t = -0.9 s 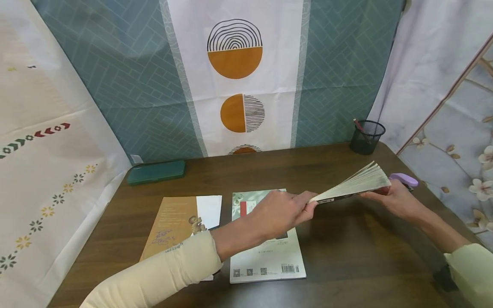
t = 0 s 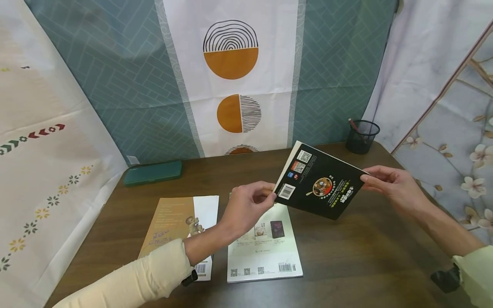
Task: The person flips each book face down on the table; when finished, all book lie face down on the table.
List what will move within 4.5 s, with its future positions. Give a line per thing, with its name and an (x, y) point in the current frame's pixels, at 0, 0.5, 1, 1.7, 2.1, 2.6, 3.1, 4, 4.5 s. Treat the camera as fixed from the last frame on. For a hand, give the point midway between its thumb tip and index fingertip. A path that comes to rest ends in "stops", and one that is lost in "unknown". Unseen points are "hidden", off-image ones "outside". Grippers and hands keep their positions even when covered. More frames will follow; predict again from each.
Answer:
black book: (322, 182) (321, 188) (319, 189) (317, 196) (319, 203) (324, 209) (325, 214) (326, 218) hidden
left hand: (275, 194) (276, 204) (275, 203) (286, 224) (299, 239) (321, 248) (335, 255) (301, 224) unknown
right hand: (358, 177) (357, 174) (353, 169) (345, 165) (336, 165) (325, 168) (317, 175) (341, 189) unknown

